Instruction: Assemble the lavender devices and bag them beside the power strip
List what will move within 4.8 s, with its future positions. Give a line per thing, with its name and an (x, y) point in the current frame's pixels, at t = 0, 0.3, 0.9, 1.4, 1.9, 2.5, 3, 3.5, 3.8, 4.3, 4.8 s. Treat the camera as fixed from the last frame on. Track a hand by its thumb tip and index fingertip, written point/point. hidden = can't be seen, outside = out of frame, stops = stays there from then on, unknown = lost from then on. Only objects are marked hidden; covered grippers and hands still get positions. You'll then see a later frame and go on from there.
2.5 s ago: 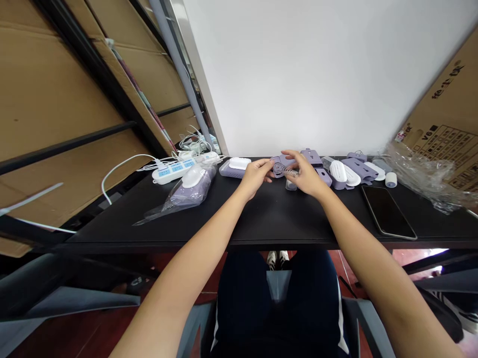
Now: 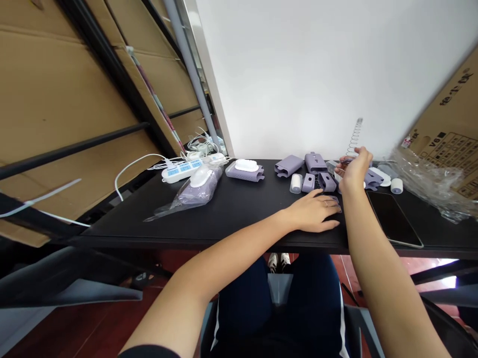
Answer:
lavender hollow end cap: (308, 183) (308, 183) (308, 183) (308, 183) (309, 180) (313, 186) (261, 149) (255, 151) (263, 157) (265, 159) (263, 156)
metal spring with lavender plate: (353, 144) (339, 145) (319, 152) (328, 146) (329, 145) (327, 146) (311, 145) (288, 157) (294, 167) stops
flat lavender slotted plate: (331, 203) (327, 222) (327, 215) stops
left hand: (339, 226)/(348, 222) (331, 233)/(340, 230) (244, 179)/(250, 159) (310, 188)/(311, 169) (308, 184)/(310, 171) (316, 196)/(318, 179) (262, 142)/(263, 144) (246, 143)/(259, 144) (257, 145)/(268, 146) stops
right hand: (361, 148)/(356, 151) (352, 144)/(341, 153) (316, 159)/(325, 155) (329, 151)/(331, 151) (330, 151)/(333, 151) (329, 153)/(331, 151) (312, 157)/(317, 151) (293, 168)/(295, 163) (290, 172)/(292, 167) stops

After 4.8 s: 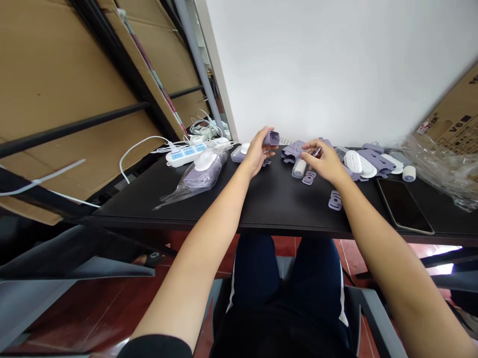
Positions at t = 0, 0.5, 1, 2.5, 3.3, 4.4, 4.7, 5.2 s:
lavender hollow end cap: (271, 138) (275, 143) (275, 144) (282, 148) (277, 146) (289, 151) (278, 144) (295, 159)
metal spring with lavender plate: (300, 148) (303, 151) (303, 153) (299, 150) (296, 158) (295, 156) (298, 149) (304, 185)
left hand: (266, 127)/(276, 130) (270, 130)/(279, 132) (270, 128)/(280, 133) (278, 134)/(290, 141) (275, 132)/(280, 139) (287, 135)/(297, 145) (267, 125)/(283, 138) (293, 135)/(300, 161)
right hand: (301, 155)/(302, 150) (302, 154)/(303, 151) (304, 159)/(303, 155) (299, 155)/(300, 147) (299, 159)/(300, 156) (294, 158)/(293, 159) (314, 134)/(302, 145) (298, 141)/(288, 157)

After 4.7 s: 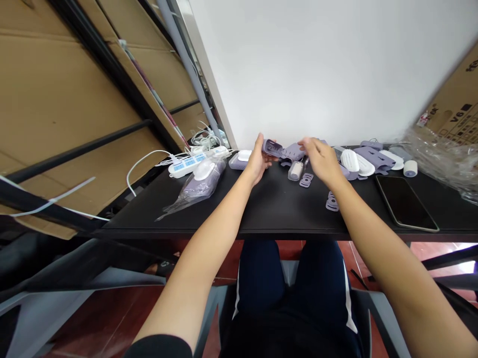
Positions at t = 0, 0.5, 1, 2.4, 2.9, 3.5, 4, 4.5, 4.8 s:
lavender device body with white oval top: (240, 159) (240, 159) (240, 159) (269, 158) (269, 154) (272, 156) stops
lavender hollow end cap: (272, 148) (288, 162) (304, 147) (324, 150) (320, 150) (322, 149) (320, 147) (319, 144) (317, 141)
metal spring with lavender plate: (292, 152) (299, 188) (313, 159) hidden hidden hidden hidden hidden hidden
left hand: (259, 131)/(278, 142) (286, 139)/(294, 164) (252, 140)/(251, 137) (275, 171)/(269, 152) (276, 170)/(267, 147) (277, 173)/(273, 150) (272, 170)/(272, 149) (272, 171)/(280, 150) (273, 171)/(278, 151)
right hand: (304, 137)/(296, 148) (289, 145)/(282, 161) (308, 132)/(307, 145) (326, 139)/(324, 142) (323, 139)/(322, 142) (324, 137)/(330, 139) (316, 140)/(324, 135) (312, 140)/(318, 133) (308, 140)/(316, 129)

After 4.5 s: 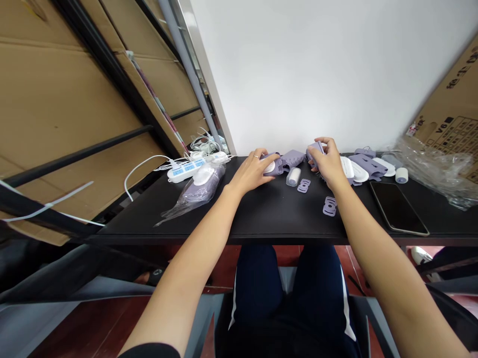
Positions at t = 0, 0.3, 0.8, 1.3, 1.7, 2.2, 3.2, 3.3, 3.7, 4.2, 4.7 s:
lavender device body with white oval top: (273, 166) (273, 165) (282, 166) (284, 166) (284, 165) (286, 166) (288, 167) (287, 167) (290, 169) (273, 159) (257, 160)
lavender hollow end cap: (315, 151) (314, 149) (301, 154) (297, 158) (297, 157) (298, 158) (301, 158) (299, 159) (299, 160) (280, 150) (262, 145)
left hand: (270, 177)/(278, 157) (272, 177)/(277, 157) (284, 178)/(284, 151) (287, 178)/(289, 149) (288, 178)/(289, 148) (288, 177)/(291, 150) (289, 178)/(296, 164) (290, 179)/(296, 165) (292, 179)/(296, 159) (279, 171)/(276, 149) (266, 159)/(253, 140)
right hand: (309, 148)/(315, 141) (305, 148)/(312, 137) (293, 155)/(300, 142) (302, 145)/(298, 142) (304, 144)/(300, 140) (305, 144)/(301, 138) (307, 144)/(302, 140) (305, 145)/(299, 142) (307, 146)/(297, 142) (314, 143)/(307, 137) (316, 149)/(312, 148)

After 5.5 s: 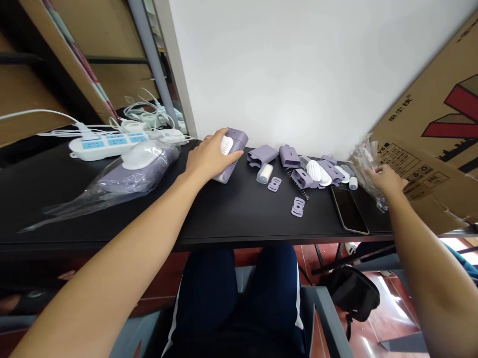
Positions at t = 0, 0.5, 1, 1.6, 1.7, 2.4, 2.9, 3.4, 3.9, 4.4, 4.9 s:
lavender device body with white oval top: (228, 153) (230, 154) (237, 174) (233, 177) stops
lavender hollow end cap: (238, 137) (240, 137) (252, 165) stops
clear plastic bag: (367, 164) (375, 163) (284, 143) (236, 147) (230, 144) (227, 128) (223, 134) (236, 129) (253, 134) (257, 137) (266, 126)
left hand: (242, 153)/(229, 131) (244, 154)/(230, 132) (254, 171)/(246, 160) (195, 107)/(208, 110) (183, 103)/(198, 104) (171, 97)/(169, 93) (178, 108)/(178, 105) (178, 109)/(184, 117) (210, 120)/(206, 112) (221, 128)/(219, 131) (203, 117)/(197, 113)
right hand: (365, 171)/(373, 177) (378, 171)/(374, 176) (297, 129)/(295, 126) (255, 161)/(253, 152) (257, 164)/(259, 160) (261, 149)/(265, 135) (251, 159)/(254, 158) (287, 142)/(288, 145) (295, 141)/(298, 147) unknown

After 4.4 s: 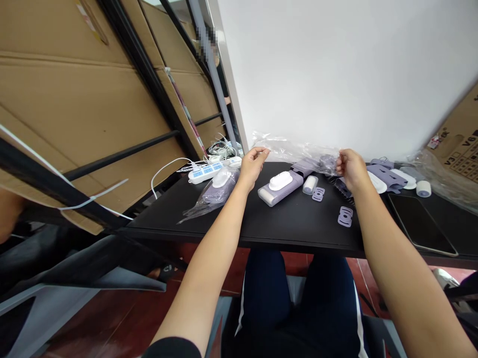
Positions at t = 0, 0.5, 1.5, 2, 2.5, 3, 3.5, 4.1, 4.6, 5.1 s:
lavender device body with white oval top: (280, 187) (280, 187) (280, 187) (280, 187) (277, 187) (274, 201) (286, 221) (304, 175) (299, 176) (283, 162)
lavender hollow end cap: (296, 179) (296, 179) (296, 179) (296, 179) (294, 177) (290, 192) (265, 208) (286, 164) (283, 169) (268, 162)
clear plastic bag: (297, 152) (304, 141) (287, 159) (293, 159) (278, 156) (277, 161) (281, 162) (283, 159) (288, 159) (262, 158)
left hand: (269, 150)/(267, 152) (256, 145)/(252, 143) (286, 159)/(285, 159) (276, 156)/(278, 152) (264, 155)/(266, 153) (262, 158)/(266, 153) (267, 158)/(270, 156) (275, 158)/(277, 154) (282, 157)/(287, 157) (300, 169)/(308, 166)

